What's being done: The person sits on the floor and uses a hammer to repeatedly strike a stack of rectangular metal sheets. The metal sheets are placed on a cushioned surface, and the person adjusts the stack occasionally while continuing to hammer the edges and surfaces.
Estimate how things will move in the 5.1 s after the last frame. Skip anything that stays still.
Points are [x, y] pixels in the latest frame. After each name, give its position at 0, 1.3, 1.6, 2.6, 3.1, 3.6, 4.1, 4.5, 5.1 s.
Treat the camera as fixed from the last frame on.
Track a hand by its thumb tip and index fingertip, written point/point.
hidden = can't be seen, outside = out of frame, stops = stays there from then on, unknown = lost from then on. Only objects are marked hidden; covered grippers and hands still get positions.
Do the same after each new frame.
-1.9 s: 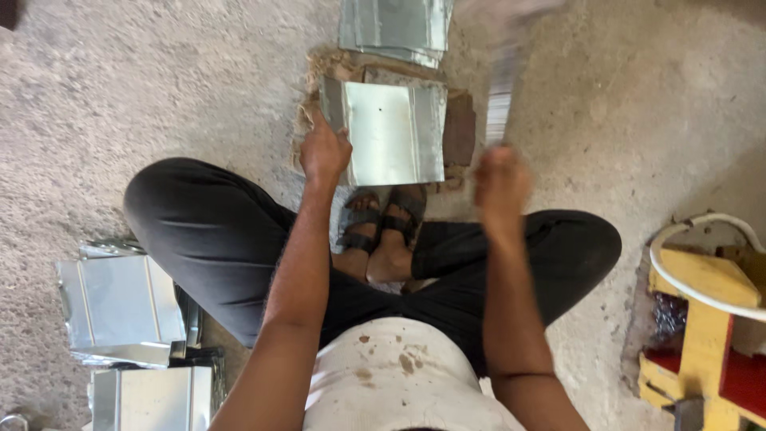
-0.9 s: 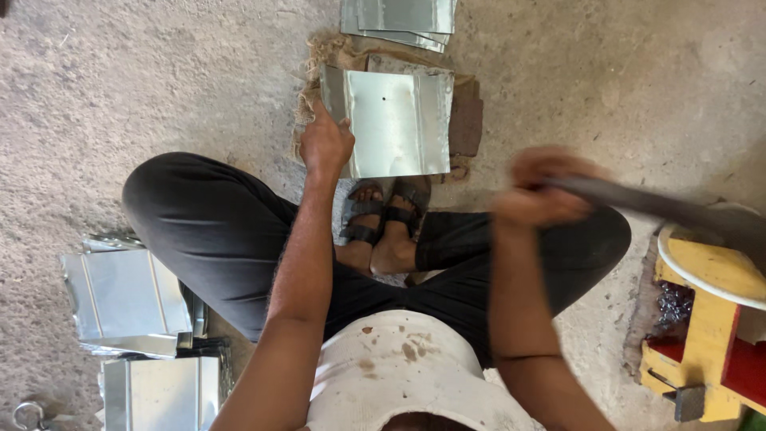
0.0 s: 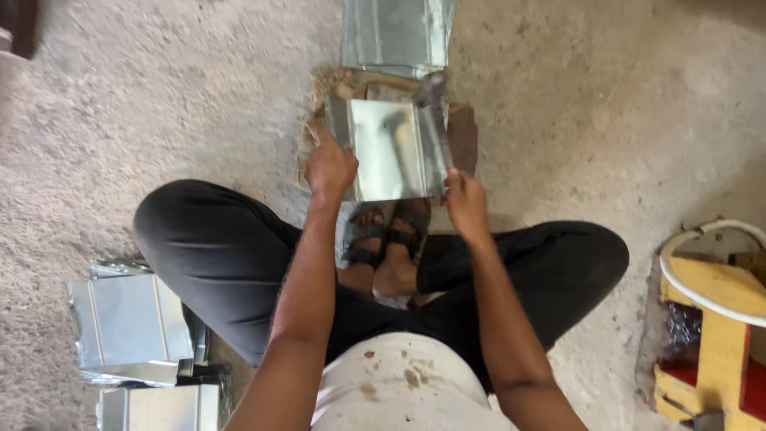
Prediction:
ball-peen hammer: [440, 138] [647, 251] [621, 262] [470, 174] [461, 185] [450, 189] [454, 185] [436, 199] [609, 189]
galvanized metal sheet with a small hole: [385, 148] [379, 103] [383, 119] [398, 111] [386, 127] [375, 132] [362, 103] [371, 102] [379, 92]
left hand: [350, 144]/[321, 127] [337, 108]/[312, 84] [341, 119]/[313, 99] [410, 185]/[421, 155] [362, 134]/[329, 122] [344, 136]/[316, 128] [341, 122]/[323, 123] [357, 98]/[319, 94] [363, 91]/[327, 86]
right hand: [452, 169]/[446, 186] [568, 263]/[554, 224] [526, 259]/[512, 237] [473, 197]/[456, 209] [452, 205]/[447, 218] [444, 215]/[450, 207] [444, 220]/[447, 202] [433, 213]/[430, 218] [543, 187]/[521, 171]

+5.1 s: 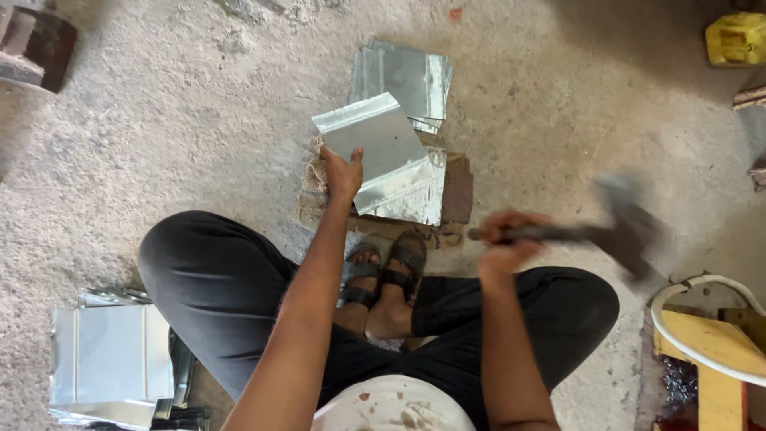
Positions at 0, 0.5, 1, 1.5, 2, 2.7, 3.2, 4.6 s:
ball-peen hammer: [580, 235] [599, 199] [570, 191] [569, 205] [597, 203] [446, 196] [456, 185] [466, 181]
galvanized metal sheet with a small hole: [375, 152] [381, 151] [389, 154] [389, 151] [387, 150] [382, 147] [385, 139] [380, 147]
left hand: [360, 150]/[328, 145] [368, 147]/[341, 143] [374, 148]/[349, 143] [373, 148]/[349, 146] [371, 148]/[347, 145] [366, 148]/[347, 148] [366, 148]/[345, 146] [361, 151]/[341, 150]
right hand: [524, 233]/[504, 219] [545, 224]/[524, 216] [526, 220]/[504, 221] [508, 225]/[498, 222] [538, 236]/[521, 225] [447, 211]/[448, 231] [457, 210]/[450, 223] [461, 207]/[457, 214]

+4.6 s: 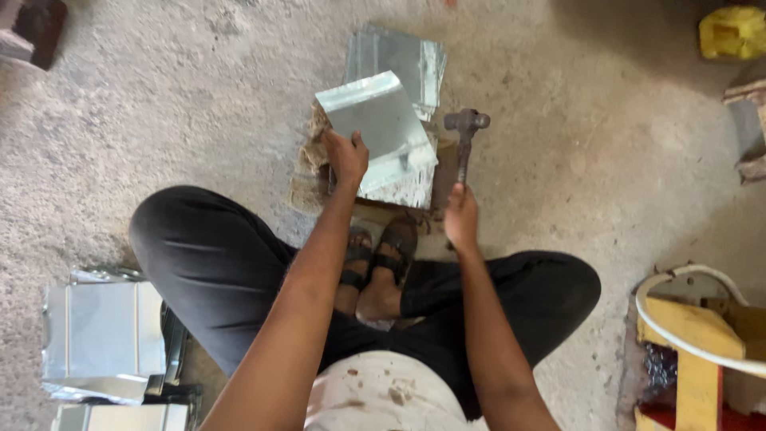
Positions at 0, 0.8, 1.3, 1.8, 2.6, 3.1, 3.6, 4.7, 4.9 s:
ball-peen hammer: [462, 165] [452, 200] [455, 197] [443, 170] [615, 162] [555, 125] [453, 167] [430, 192] [571, 151]
galvanized metal sheet with a small hole: [377, 132] [373, 163] [364, 164] [369, 154] [370, 153] [369, 150] [370, 155] [368, 146] [369, 154]
left hand: [358, 135]/[338, 135] [350, 200]/[328, 192] [336, 156]/[305, 163] [351, 146]/[319, 155] [353, 144]/[319, 151] [350, 141]/[319, 153] [348, 136]/[316, 145] [349, 137]/[317, 144] [347, 141]/[318, 152]
right hand: [457, 191]/[453, 198] [449, 210]/[439, 223] [455, 213]/[440, 226] [447, 197]/[440, 216] [580, 189]/[548, 181] [534, 182]/[512, 194] [461, 206]/[448, 224] [435, 223]/[432, 234] [531, 214]/[510, 216]

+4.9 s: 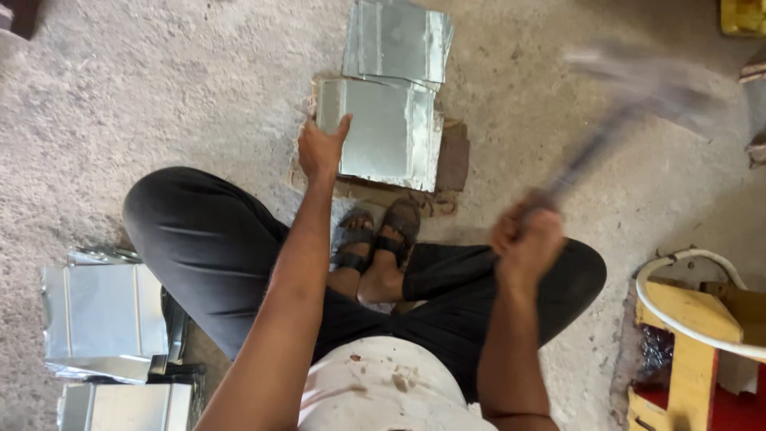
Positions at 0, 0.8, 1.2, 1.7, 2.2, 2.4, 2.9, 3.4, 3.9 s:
ball-peen hammer: [598, 141] [582, 254] [622, 176] [507, 170] [445, 191] [514, 203] [478, 130] [458, 133] [435, 139]
galvanized metal sheet with a small hole: [375, 131] [375, 123] [375, 126] [372, 124] [366, 127] [369, 132] [372, 133] [374, 142] [370, 154]
left hand: [351, 116]/[320, 127] [356, 113]/[319, 117] [357, 112]/[322, 122] [351, 116]/[316, 125] [347, 120]/[309, 125] [349, 124]/[314, 130] [352, 129]/[317, 137] [353, 130]/[319, 136] [350, 145]/[316, 151]
right hand: [547, 209]/[524, 208] [518, 240]/[507, 227] [561, 238]/[534, 230] [488, 219]/[477, 232] [446, 228]/[439, 235] [504, 252]/[481, 235] [465, 175]/[452, 185] [446, 152]/[440, 160] [444, 161]/[446, 164]

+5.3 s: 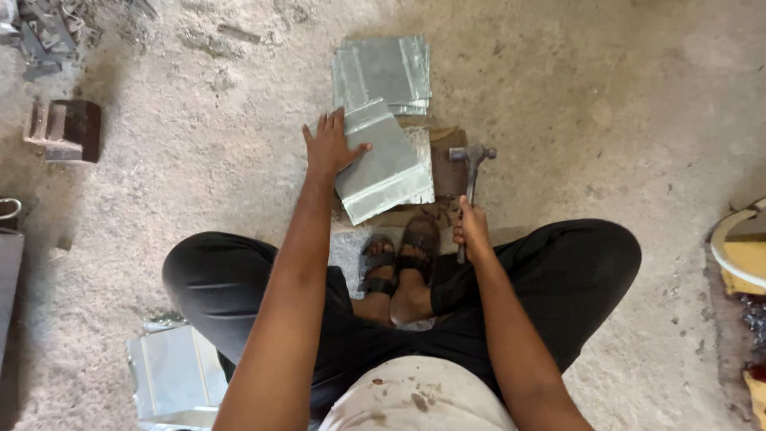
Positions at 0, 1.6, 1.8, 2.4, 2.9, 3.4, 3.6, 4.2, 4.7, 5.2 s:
ball-peen hammer: [469, 192] [592, 125] [450, 159] [444, 169] [548, 186] [607, 184] [421, 185] [435, 187] [449, 195] [535, 209]
left hand: [372, 149]/[338, 107] [347, 166]/[327, 174] [347, 168]/[328, 177] [343, 165]/[323, 171] [348, 166]/[316, 166] [344, 159]/[319, 166] [342, 159]/[318, 167] [343, 157]/[323, 170] [344, 156]/[321, 170] [355, 164]/[319, 171]
right hand: [464, 197]/[463, 216] [540, 161]/[533, 155] [446, 181]/[455, 183] [450, 190]/[449, 198] [477, 214]/[467, 203] [543, 216]/[513, 199] [445, 202]/[447, 223] [451, 209]/[450, 227] [454, 223]/[453, 227] [484, 231]/[472, 226]

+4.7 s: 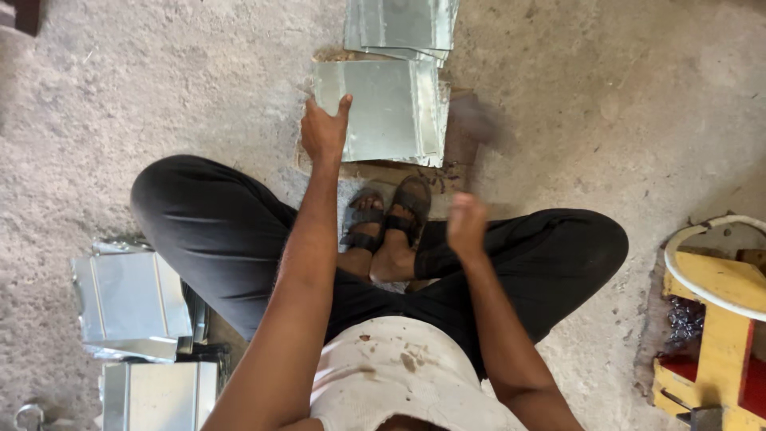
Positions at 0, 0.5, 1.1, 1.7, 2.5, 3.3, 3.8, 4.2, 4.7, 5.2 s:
ball-peen hammer: [467, 165] [560, 197] [624, 205] [497, 188] [469, 179] [528, 149] [467, 136] [453, 140] [472, 125] [492, 128]
left hand: [351, 98]/[319, 108] [362, 109]/[317, 109] [361, 101]/[318, 104] [360, 98]/[321, 102] [366, 102]/[324, 101] [363, 112]/[323, 113] [364, 111]/[325, 114] [361, 109]/[326, 114] stops
right hand: [468, 196]/[461, 199] [506, 210]/[487, 202] [534, 209]/[513, 199] [484, 214]/[480, 222] [470, 225]/[456, 236] [490, 187]/[477, 198] [465, 168]/[459, 173] [463, 174]/[461, 182] [476, 165]/[473, 182] [484, 175]/[471, 191]

